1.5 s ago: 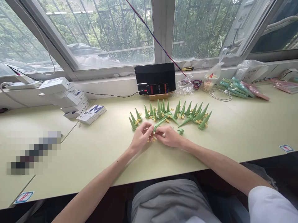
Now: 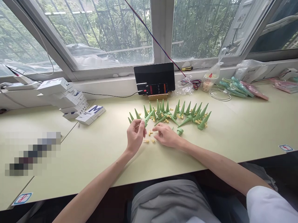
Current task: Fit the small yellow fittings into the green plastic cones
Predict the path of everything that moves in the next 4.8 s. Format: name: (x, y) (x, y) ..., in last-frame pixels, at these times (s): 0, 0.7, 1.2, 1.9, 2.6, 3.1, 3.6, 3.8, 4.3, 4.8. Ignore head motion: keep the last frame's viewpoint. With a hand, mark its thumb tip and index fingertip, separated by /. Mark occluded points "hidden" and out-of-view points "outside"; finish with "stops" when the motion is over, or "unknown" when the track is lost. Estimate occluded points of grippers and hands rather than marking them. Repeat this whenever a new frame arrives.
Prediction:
green plastic cone: (148, 118) (149, 118) (150, 119) (155, 121) stops
small yellow fitting: (150, 133) (154, 136) (153, 135) (155, 127) stops
left hand: (144, 121)/(144, 125) (145, 122)/(144, 125) (147, 122)/(146, 126) (152, 125)/(151, 125) (155, 128)/(154, 124) (154, 128)/(154, 124) (155, 129)/(154, 125) stops
right hand: (155, 135)/(152, 132) (155, 136)/(152, 138) (156, 136)/(153, 137) (157, 125)/(156, 126) (157, 126)/(156, 127) (156, 128)/(155, 128) (157, 126)/(156, 127) stops

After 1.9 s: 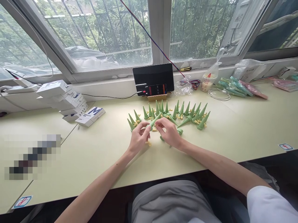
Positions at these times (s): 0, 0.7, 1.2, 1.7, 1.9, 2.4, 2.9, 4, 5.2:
left hand: (152, 126)/(151, 126) (154, 129)/(154, 125) (154, 129)/(153, 125) (154, 130)/(154, 126) (154, 130)/(154, 127) (154, 131)/(155, 127) (155, 131)/(155, 127) (156, 132)/(156, 128) (154, 128)/(154, 127)

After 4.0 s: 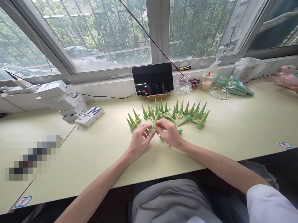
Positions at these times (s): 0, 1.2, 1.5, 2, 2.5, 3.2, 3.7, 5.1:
right hand: (156, 126)/(155, 128) (157, 123)/(155, 124) (154, 126)/(155, 126) (154, 127)/(156, 131) (154, 127)/(157, 132) (154, 128)/(157, 132) (155, 129)/(158, 133) (155, 131)/(160, 135)

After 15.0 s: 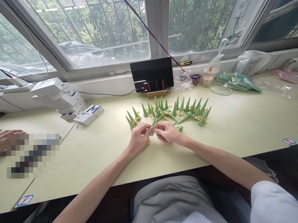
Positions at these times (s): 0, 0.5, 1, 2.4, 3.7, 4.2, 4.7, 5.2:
right hand: (153, 130)/(158, 134) (155, 131)/(159, 136) (155, 131)/(159, 136) (154, 132)/(159, 137) (153, 132)/(159, 138) (151, 129)/(157, 134) (153, 125)/(156, 128) (150, 132)/(151, 132)

